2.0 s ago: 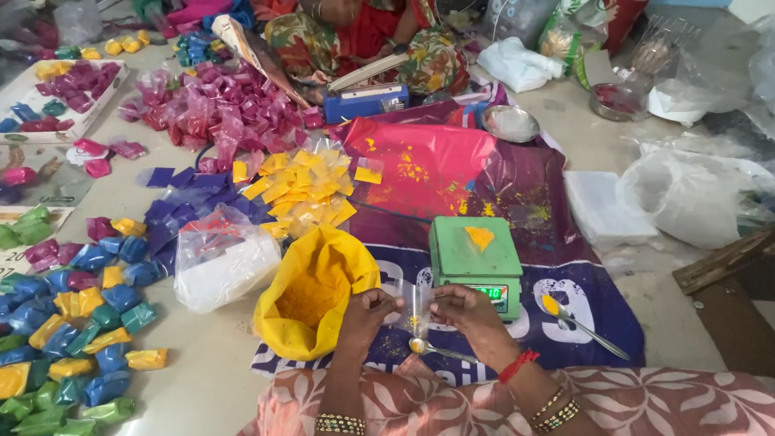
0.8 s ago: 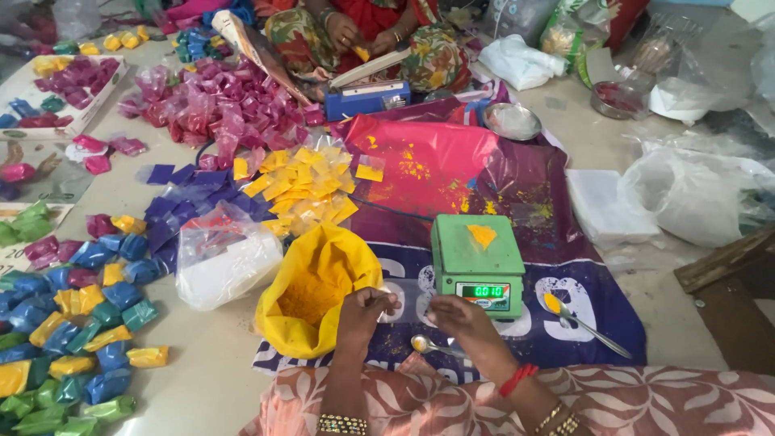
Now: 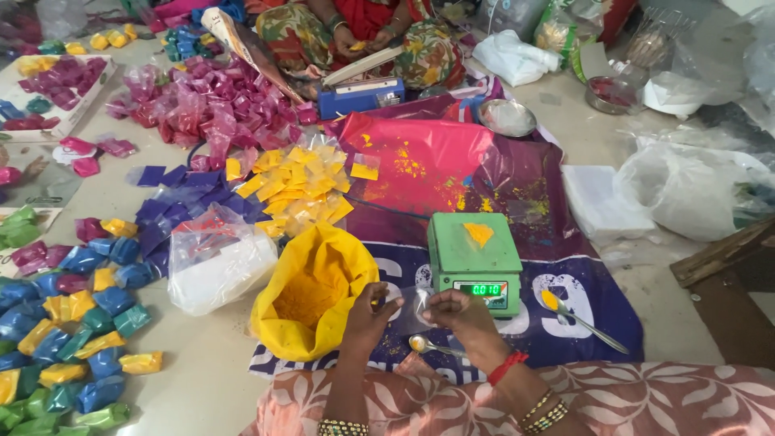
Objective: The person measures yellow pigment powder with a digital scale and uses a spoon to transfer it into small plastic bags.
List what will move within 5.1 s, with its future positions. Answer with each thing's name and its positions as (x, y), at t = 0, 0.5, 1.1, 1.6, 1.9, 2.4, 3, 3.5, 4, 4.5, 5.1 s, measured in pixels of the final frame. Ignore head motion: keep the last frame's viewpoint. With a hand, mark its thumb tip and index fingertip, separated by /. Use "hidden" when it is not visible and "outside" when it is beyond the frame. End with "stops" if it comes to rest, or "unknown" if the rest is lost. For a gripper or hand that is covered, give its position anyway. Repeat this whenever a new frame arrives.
small steel spoon: (436, 348) (436, 348) (436, 348) (436, 348) (436, 348) (434, 347) (427, 321) (332, 270) (328, 256) (317, 271) hidden
small clear plastic pouch: (391, 303) (412, 315) (428, 315) (429, 309) (415, 299) (395, 293) (322, 275) (278, 289) (275, 288) (274, 293) (276, 294)
small clear plastic pouch: (418, 310) hidden hidden hidden (406, 345) stops
yellow sack of pigment powder: (312, 293) (312, 293) (312, 293) (312, 293) (312, 293) (312, 293) (312, 293) (323, 284) (326, 281) (324, 284) (328, 278)
left hand: (401, 300)/(386, 286) (403, 305)/(409, 300) (432, 321)/(434, 298) (436, 327)/(429, 292) (423, 317)/(403, 286) (413, 307)/(392, 279) (347, 281)/(315, 263) (300, 275)/(270, 271) (294, 273)/(265, 270) stops
right hand: (428, 316)/(428, 305) (419, 317)/(421, 312) (437, 321)/(427, 305) (428, 313)/(426, 303) (440, 297)/(435, 285) (451, 361)/(453, 347) (457, 330)/(454, 320) (364, 278)/(362, 273) (332, 279)/(332, 259) (367, 287)/(360, 279) (347, 276)/(345, 276)

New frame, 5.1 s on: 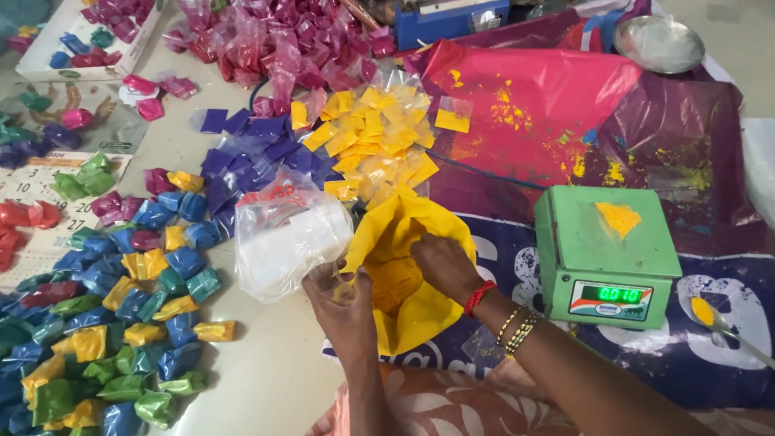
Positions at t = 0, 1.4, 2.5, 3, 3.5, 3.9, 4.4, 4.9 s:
small steel spoon: hidden (435, 245) (420, 274) (449, 295) (413, 281) stops
small clear pouch of yellow powder: (619, 218) (619, 218) (619, 218) (619, 218) (619, 218) (619, 218) (580, 189) (495, 120)
small clear plastic pouch: (344, 288) (385, 270) (408, 272) (392, 280) (453, 284) (470, 265) (469, 266) (475, 271)
left hand: (362, 269)/(335, 264) (407, 284)/(373, 261) (431, 281)/(390, 253) (424, 292)/(394, 266) (484, 305)/(460, 267) (501, 271)/(482, 255) (498, 265)/(482, 244) (503, 274)/(478, 246)
right hand: (422, 258)/(420, 258) (471, 243)/(463, 238) (471, 299)/(433, 275) (472, 300)/(468, 292) (610, 313)/(605, 291) (627, 260)/(628, 218) (589, 184)/(588, 179) (519, 101)/(517, 106)

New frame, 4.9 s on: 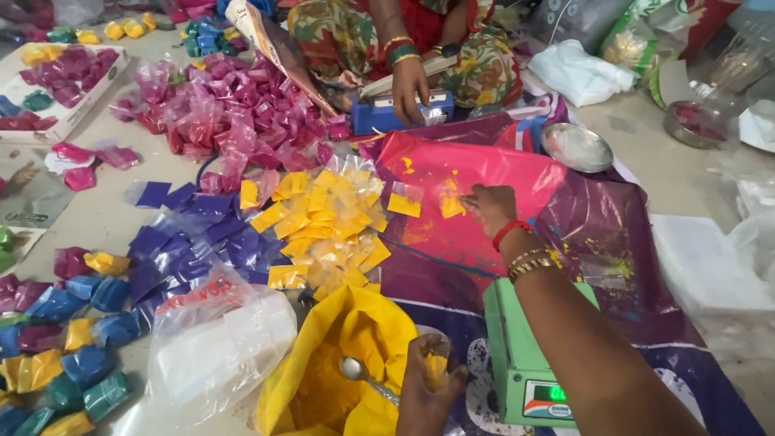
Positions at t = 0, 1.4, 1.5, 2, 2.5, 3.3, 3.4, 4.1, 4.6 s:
small clear plastic pouch: (435, 362) (570, 315) stops
left hand: (466, 373)/(439, 339) (412, 374)/(394, 356) (418, 373)/(403, 357) (431, 383)/(419, 362) (493, 432)/(496, 435) outside/(525, 420) outside/(526, 430) outside outside
right hand: (474, 184)/(472, 187) (536, 409)/(524, 388) outside/(478, 429) outside/(458, 422) outside outside outside outside outside

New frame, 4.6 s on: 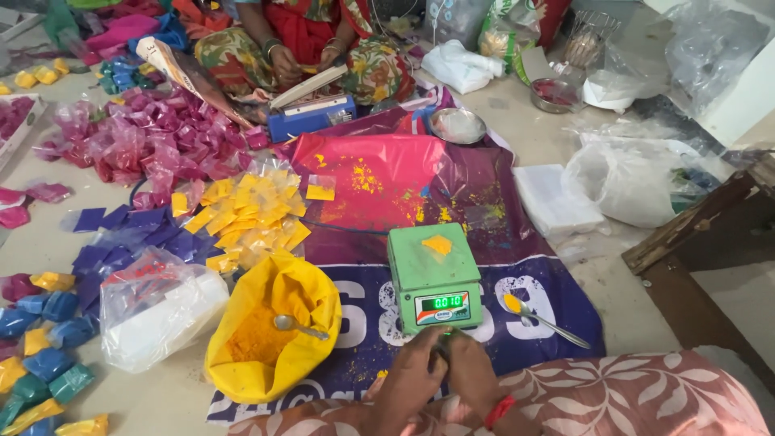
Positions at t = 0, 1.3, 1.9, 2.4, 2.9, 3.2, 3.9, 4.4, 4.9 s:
small clear plastic pouch: (437, 246) (437, 246) (437, 246) (434, 238) (367, 182) (352, 178) stops
small clear plastic pouch: (441, 348) (429, 342) (413, 328) (350, 295) (338, 278) (311, 278) (242, 315) (202, 326) (193, 328)
left hand: (439, 357)/(446, 326) (441, 357)/(426, 321) (432, 334)/(416, 313) (376, 297)/(355, 277) (366, 289)/(346, 273) (339, 279)/(321, 269) (265, 299)/(236, 296) (233, 311)/(202, 306) (218, 310)/(192, 311)
right hand: (441, 349)/(442, 341) (430, 344)/(429, 337) (456, 277)/(455, 267) (446, 235)/(445, 234) (381, 173)/(378, 176) (370, 267)/(361, 261) (341, 326)/(335, 319) (312, 314)/(313, 316) (294, 316)/(281, 311)

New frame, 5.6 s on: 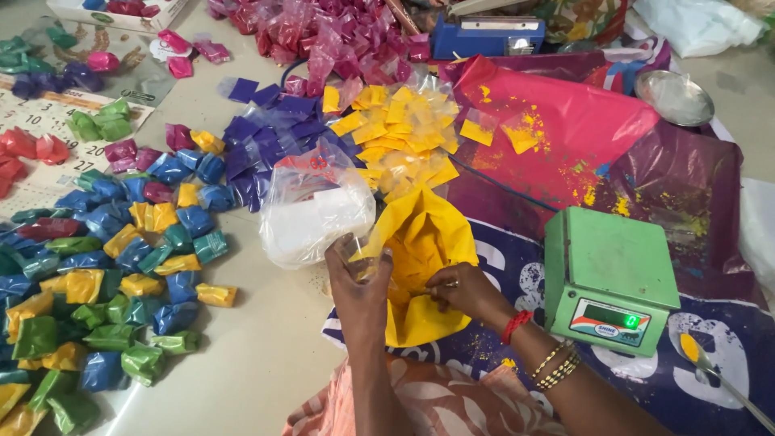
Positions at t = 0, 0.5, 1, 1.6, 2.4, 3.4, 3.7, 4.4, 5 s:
small steel spoon: (424, 291) (445, 246) (468, 225) (449, 239) (442, 266) stops
small clear plastic pouch: (361, 260) (385, 260) (416, 259) (425, 258) (416, 257) (555, 236) (612, 236) (592, 238) (592, 238)
left hand: (386, 253)/(353, 236) (412, 265)/(373, 239) (441, 275)/(406, 243) (453, 273)/(421, 239) (432, 273)/(402, 238) (417, 270)/(400, 242) (423, 274)/(412, 251) (419, 277)/(408, 245) (467, 320)/(461, 304)
right hand: (435, 292)/(428, 288) (477, 245)/(468, 245) (505, 219)/(493, 219) (480, 241)/(468, 233) (457, 239)/(457, 225) (584, 231)/(578, 233) (645, 237)/(642, 235) outside/(567, 431) outside

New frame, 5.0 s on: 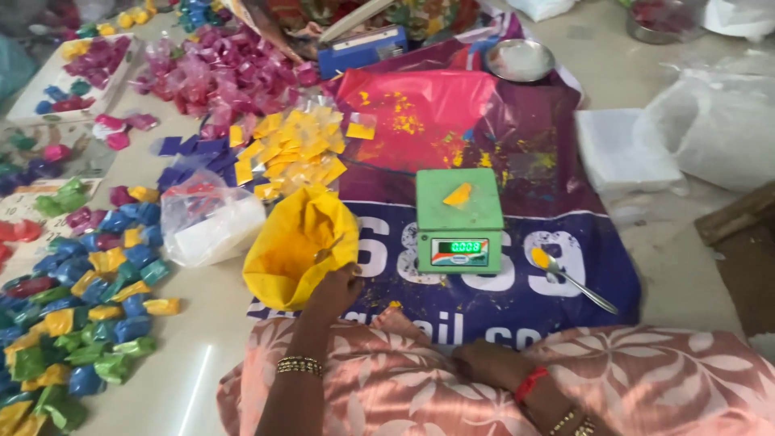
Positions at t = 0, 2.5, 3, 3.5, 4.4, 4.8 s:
bunch of empty clear pouches: hidden hidden hidden (381, 267) (393, 294) (427, 294)
left hand: (361, 283)/(357, 272) (216, 215)/(220, 212) unknown

